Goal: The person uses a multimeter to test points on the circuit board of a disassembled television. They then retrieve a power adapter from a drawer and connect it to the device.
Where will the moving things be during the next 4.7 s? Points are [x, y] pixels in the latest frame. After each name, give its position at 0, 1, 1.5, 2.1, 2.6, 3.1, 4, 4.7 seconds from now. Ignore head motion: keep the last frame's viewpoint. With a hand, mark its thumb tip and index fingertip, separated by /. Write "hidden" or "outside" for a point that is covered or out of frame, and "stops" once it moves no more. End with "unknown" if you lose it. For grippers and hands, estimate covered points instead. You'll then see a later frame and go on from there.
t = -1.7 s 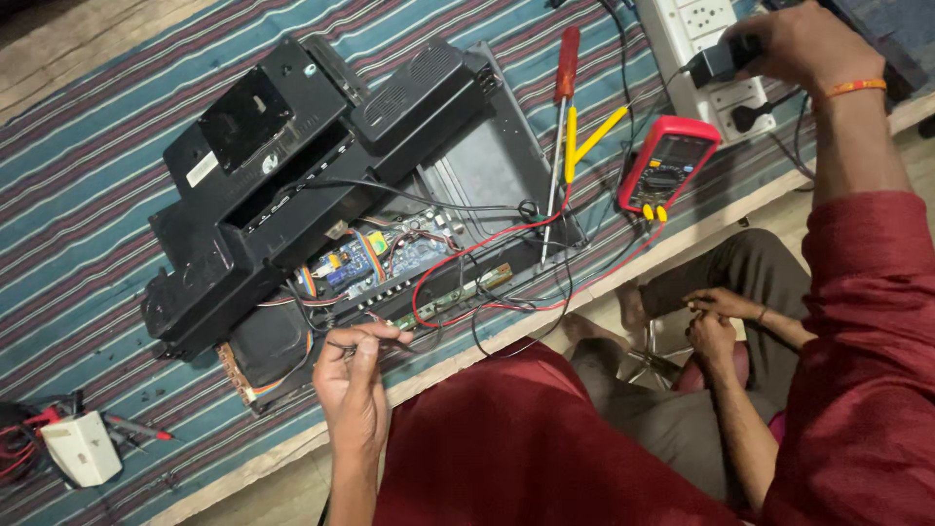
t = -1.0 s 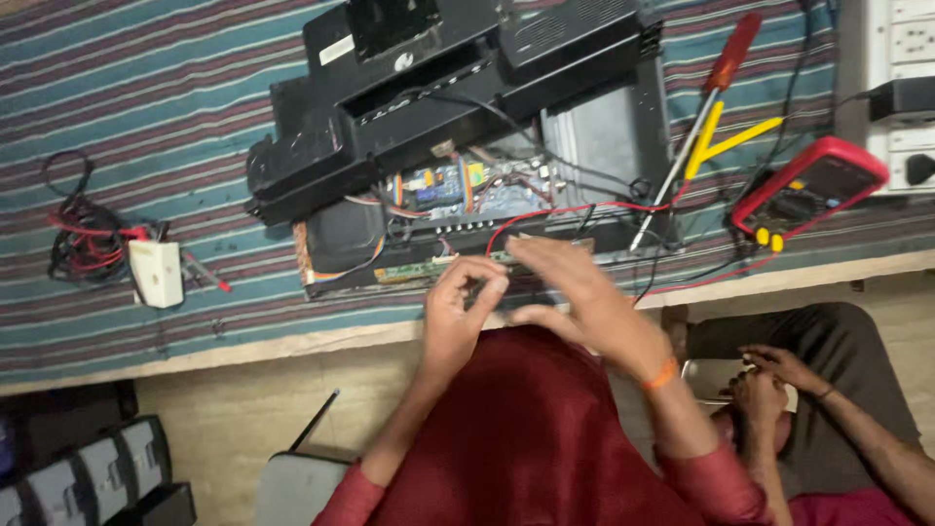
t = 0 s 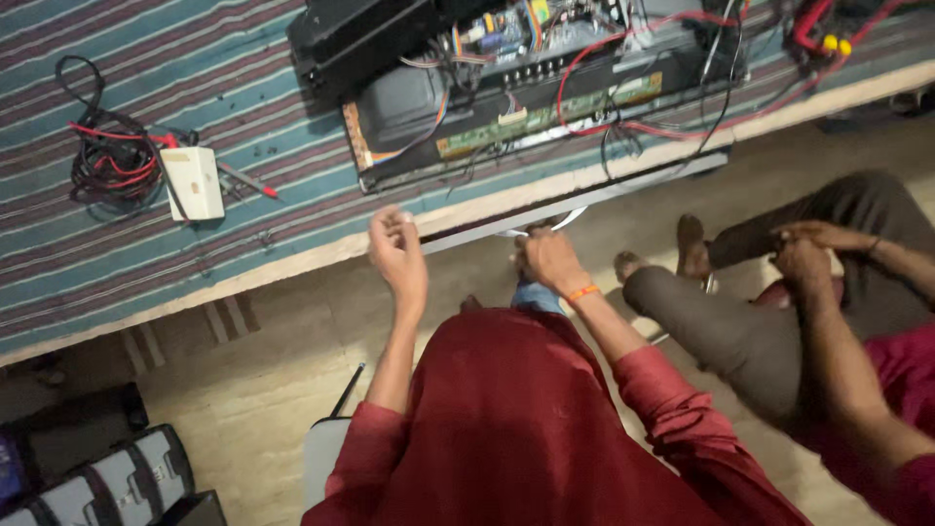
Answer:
wooden drawer with grey front: [562, 205] [552, 261] [553, 262] [553, 264] [553, 264] [553, 264] [549, 265] [541, 251]
small whitish plastic packet: hidden hidden hidden hidden hidden [581, 177] [517, 223] [598, 135]
left hand: [409, 220]/[401, 214] [471, 377]/[456, 354] [474, 401]/[459, 379] [471, 406]/[461, 387] [472, 400]/[463, 382] [484, 404]/[481, 377] [498, 408]/[482, 386] [505, 406]/[484, 388]
right hand: [515, 260]/[520, 247] [591, 296]/[595, 285] [544, 183]/[549, 180] [544, 132]/[575, 125] [566, 125]/[579, 122] [572, 199]/[590, 191] [529, 240]/[535, 238] [584, 149]/[597, 152]

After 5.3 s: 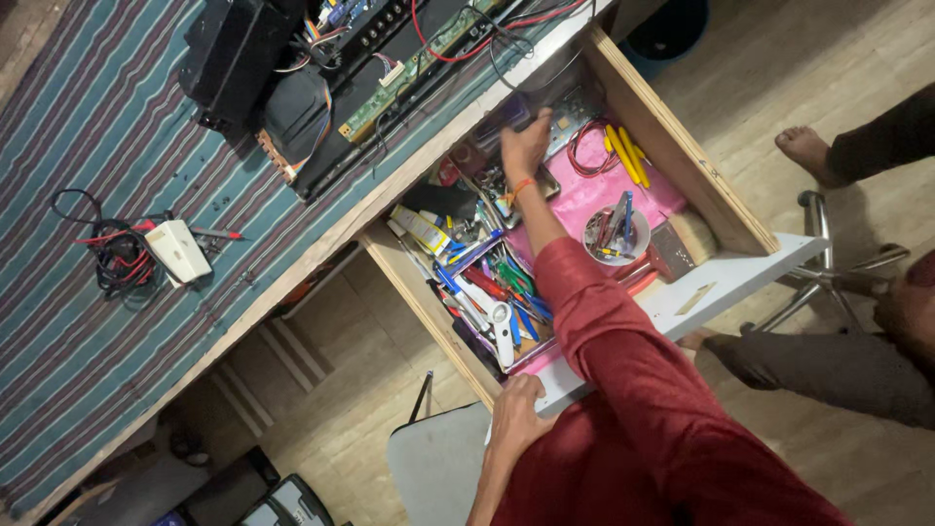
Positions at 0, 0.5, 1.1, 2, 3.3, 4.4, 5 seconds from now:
wooden drawer with grey front: [562, 234] [562, 234] [562, 234] [562, 234] [562, 234] [529, 198] [528, 180]
clear plastic box with purple label: [501, 120] [542, 245] [538, 338] [530, 342] [491, 255] outside outside
left hand: [563, 406]/[538, 395] [521, 335]/[526, 318] [484, 308]/[534, 291] [477, 345]/[513, 325] [430, 230]/[474, 219] [554, 112]/[568, 118] [586, 145]/[577, 154]
right hand: [508, 123]/[538, 107] [584, 241]/[578, 248] [563, 374]/[559, 345] [552, 442]/[544, 406] [518, 305]/[515, 269] outside outside

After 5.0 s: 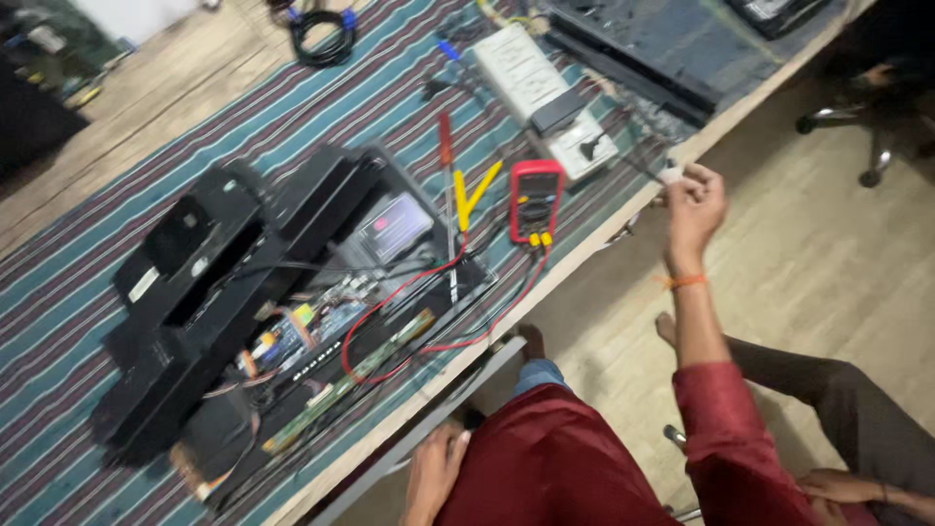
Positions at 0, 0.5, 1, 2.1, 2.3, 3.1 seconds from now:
small white component: [671, 175] [802, 89] [828, 78] [587, 328] [546, 344] [499, 210]
left hand: [461, 435]/[455, 437] [499, 371]/[487, 381] unknown
right hand: [670, 178]/[685, 168] [806, 75]/[814, 73] [835, 68]/[841, 68] [576, 324]/[578, 330] [541, 346]/[547, 349] [497, 207]/[495, 207]

